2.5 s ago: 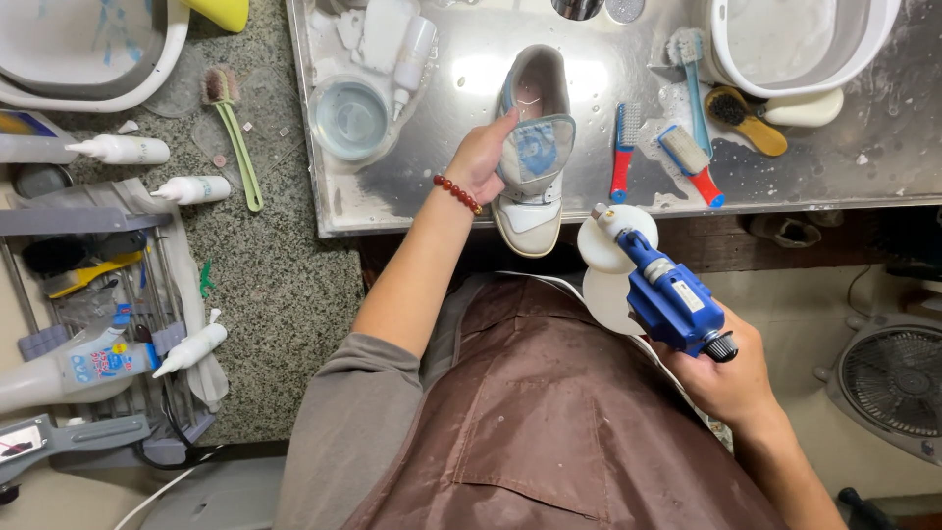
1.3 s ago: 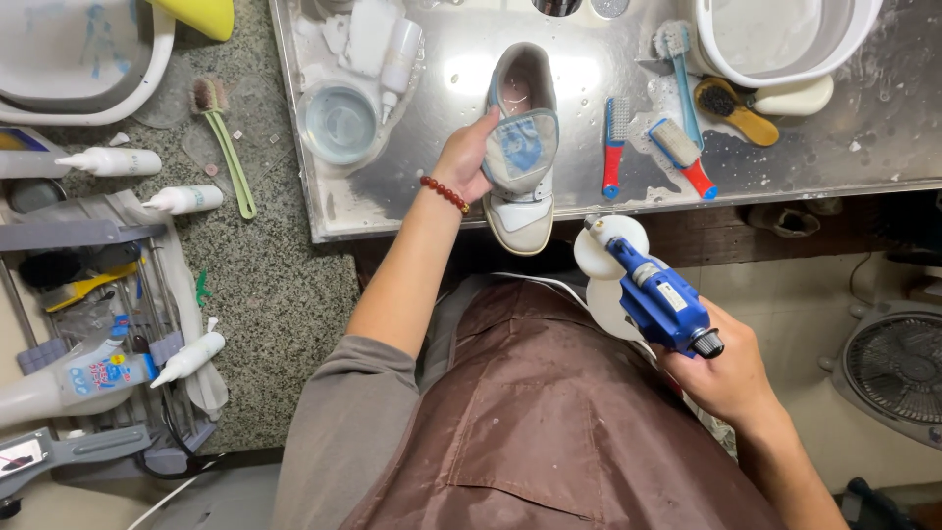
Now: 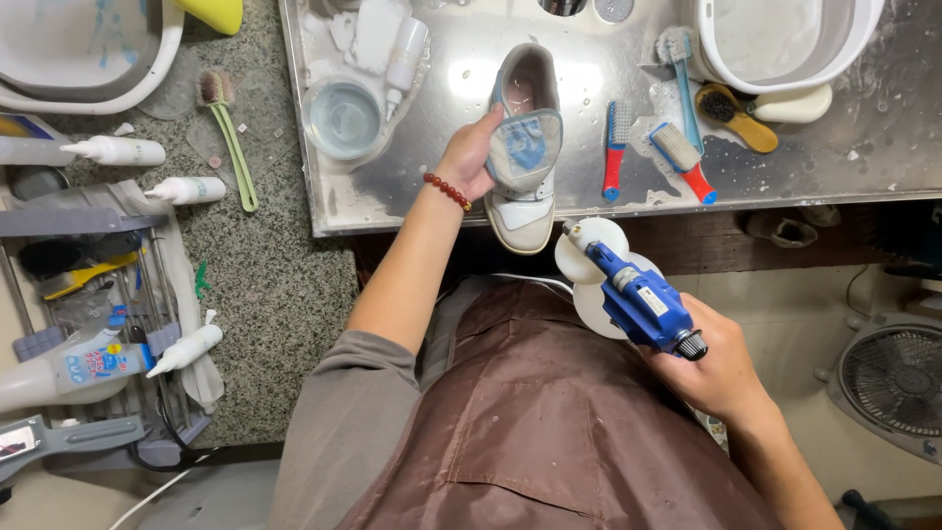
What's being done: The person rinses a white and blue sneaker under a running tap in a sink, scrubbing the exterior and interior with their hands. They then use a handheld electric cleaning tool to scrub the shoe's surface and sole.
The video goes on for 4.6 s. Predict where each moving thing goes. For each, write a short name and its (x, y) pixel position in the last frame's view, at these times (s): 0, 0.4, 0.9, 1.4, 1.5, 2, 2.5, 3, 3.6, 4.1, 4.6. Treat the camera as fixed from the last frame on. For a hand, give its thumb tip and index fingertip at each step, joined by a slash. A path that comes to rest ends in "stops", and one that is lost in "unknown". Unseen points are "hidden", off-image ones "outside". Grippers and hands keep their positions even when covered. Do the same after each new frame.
blue electric spray gun with white bottle: (633, 297) (632, 293) (635, 286) (635, 284) (636, 285) (655, 270) (652, 277) (638, 276) (628, 277) (632, 274) (640, 271)
left hand: (495, 105)/(526, 112) (492, 103)/(526, 112) (487, 102)/(523, 110) (487, 101)/(523, 109) (485, 101)/(523, 106) (485, 123)/(505, 127) (487, 122)/(514, 124) (486, 122)/(516, 125) (485, 121)/(517, 126) stops
right hand: (640, 342)/(641, 310) (638, 338)/(641, 305) (640, 335)/(638, 299) (640, 333)/(640, 300) (641, 332)/(641, 300) (648, 318)/(647, 288) (644, 322)/(639, 291) (637, 323)/(637, 298) (631, 322)/(633, 292) (631, 321)/(630, 295) (636, 317)/(637, 288)

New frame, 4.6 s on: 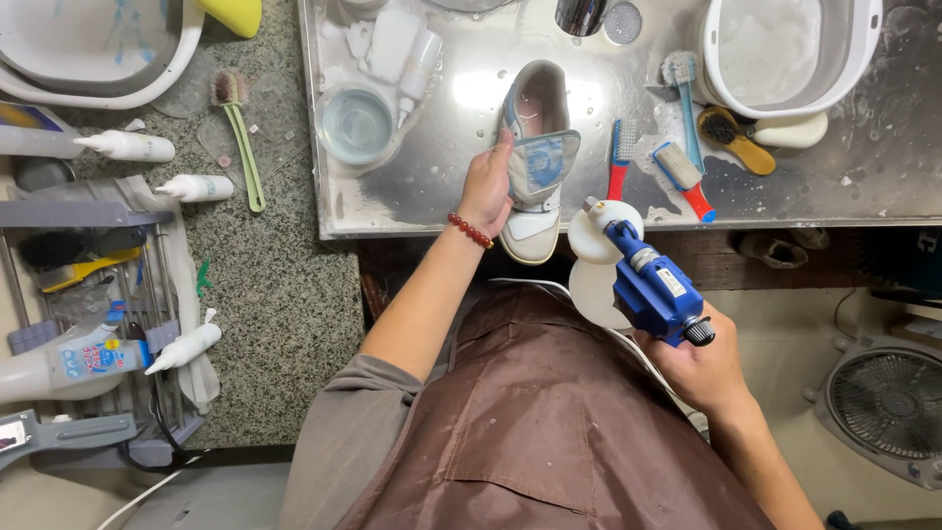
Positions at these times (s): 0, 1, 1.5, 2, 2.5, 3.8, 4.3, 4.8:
blue electric spray gun with white bottle: (646, 286) (714, 312) (709, 333) (698, 322) (690, 315) (671, 303) (669, 295) (668, 286)
left hand: (502, 132)/(534, 141) (548, 161)/(543, 148) (551, 159)/(542, 148) (551, 163)/(544, 151) (552, 163)/(546, 151) (553, 169)/(547, 156) stops
right hand: (640, 331)/(643, 302) (690, 372)/(696, 351) (693, 389)/(692, 354) (682, 379)/(684, 349) (680, 372)/(684, 333) (668, 362)/(671, 329) (664, 355)/(669, 324) (663, 348)/(669, 316)

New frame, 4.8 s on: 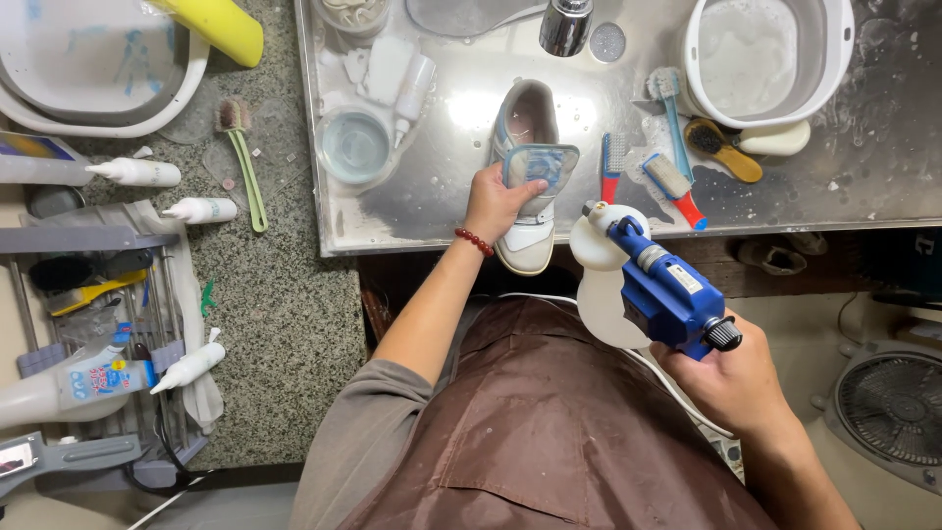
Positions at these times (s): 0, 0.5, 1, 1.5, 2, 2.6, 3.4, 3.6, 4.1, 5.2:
blue electric spray gun with white bottle: (658, 289) (678, 287) (670, 285) (670, 282) (661, 279) (661, 274) (663, 276) (661, 277) (669, 290) (685, 292)
left hand: (544, 184)/(539, 174) (538, 180)/(535, 169) (535, 173)/(530, 163) (536, 173)/(532, 163) (536, 174)/(532, 163) (537, 175)/(533, 164) (526, 172)/(525, 162) (524, 171)/(523, 160) (519, 168)/(519, 157) (483, 184)/(473, 177)
right hand: (657, 350)/(661, 318) (672, 348)/(683, 323) (661, 346)/(673, 315) (665, 341)/(675, 315) (659, 339)/(669, 310) (664, 336)/(671, 306) (671, 340)/(674, 308) (669, 339)/(672, 307) (691, 348)/(691, 317) (716, 349)/(718, 318)

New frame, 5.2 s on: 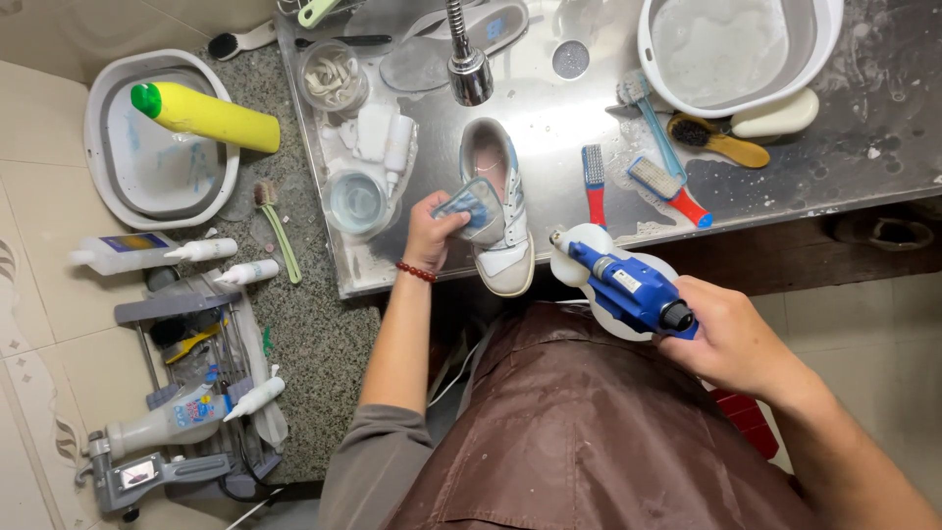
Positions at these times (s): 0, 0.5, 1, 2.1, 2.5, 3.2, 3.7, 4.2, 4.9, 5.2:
blue electric spray gun with white bottle: (624, 287) (627, 280) (606, 278) (606, 278) (601, 280) (601, 275) (611, 266) stops
left hand: (461, 211)/(452, 207) (469, 212)/(475, 201) (477, 219)/(482, 211) (486, 223)/(490, 214) (489, 225)/(494, 216) (496, 213)/(495, 202) (511, 207)/(501, 203) (514, 207)/(500, 208) stops
right hand: (663, 343)/(661, 310) (655, 336)/(656, 310) (642, 332)/(637, 297) (645, 332)/(637, 293) (642, 334)/(635, 293) (642, 332)/(637, 297) (645, 324)/(644, 298) (639, 326)/(640, 302) (642, 325)/(643, 299) (645, 322)/(647, 297)

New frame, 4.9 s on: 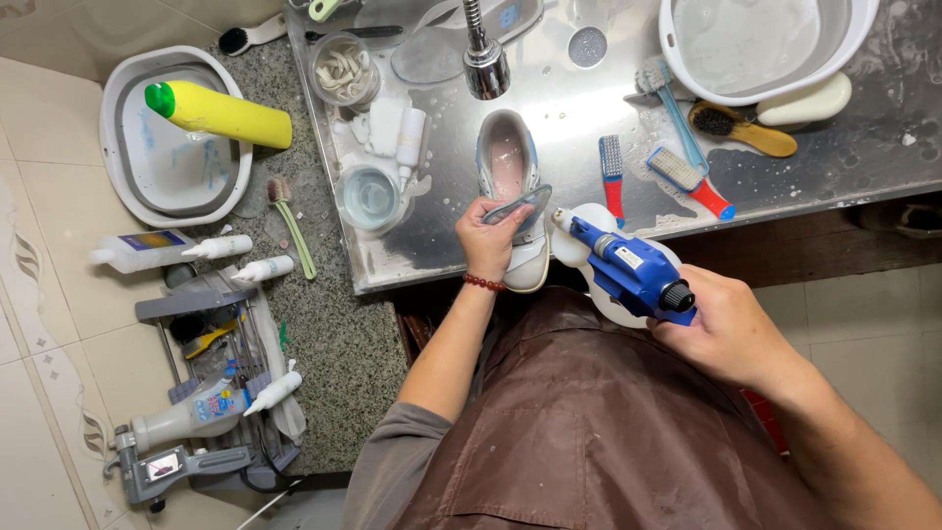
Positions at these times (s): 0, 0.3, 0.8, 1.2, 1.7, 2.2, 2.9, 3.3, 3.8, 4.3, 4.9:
white and blue sneaker: (514, 200) (511, 200) (507, 204) (507, 196) (509, 191) (510, 193) (512, 194) (513, 197) (507, 196) (508, 205) (483, 234)
blue electric spray gun with white bottle: (623, 266) (626, 265) (634, 264) (627, 278) (606, 272) (606, 272) (604, 275) (608, 277) (681, 240) (899, 243) (770, 309)
left hand: (527, 207)/(514, 210) (525, 208)/(512, 211) (492, 207)/(478, 202) (465, 212)/(470, 203) (464, 220)/(471, 210) (467, 218)/(473, 210) (470, 219)/(475, 211) (471, 221)/(478, 212) (470, 211)/(476, 202) (472, 202)/(469, 191) (551, 229)/(634, 188)
right hand: (658, 326)/(658, 299) (661, 323)/(663, 297) (666, 324)/(668, 296) (665, 333)/(661, 300) (652, 325)/(639, 282) (651, 324)/(636, 281) (652, 326)/(637, 282) (652, 328)/(641, 288) (695, 307)/(690, 271) (830, 324)/(816, 277) (706, 356)/(709, 322)

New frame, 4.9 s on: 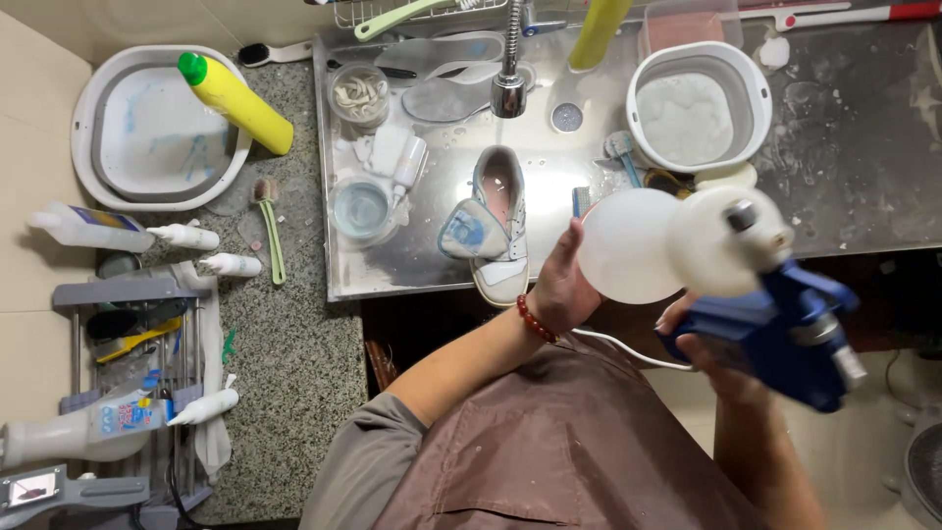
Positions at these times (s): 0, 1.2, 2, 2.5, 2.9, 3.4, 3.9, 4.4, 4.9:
white and blue sneaker: (497, 225) (499, 225) (492, 234) (492, 234) (492, 234) (492, 234) (492, 234) (492, 234) (519, 226)
blue electric spray gun with white bottle: (736, 294) (602, 313) (610, 303) (535, 175) (412, 86) (343, 117) (452, 37) (657, 226) (659, 328)
left hand: (565, 219)/(626, 201) (453, 226)/(455, 223) (443, 230)/(437, 217) (354, 256)/(390, 174) (219, 219)/(283, 127) (221, 244)/(281, 160) (300, 219)/(327, 175) (500, 214)/(539, 182) (499, 226)/(500, 219)
right hand: (683, 340)/(685, 311) (613, 349)/(615, 327) (610, 344)/(611, 318) (535, 263)/(512, 224) (405, 179)/(393, 137) (381, 213)/(356, 182) (482, 150)/(460, 113) (622, 284)/(622, 262) (645, 362)/(652, 349)

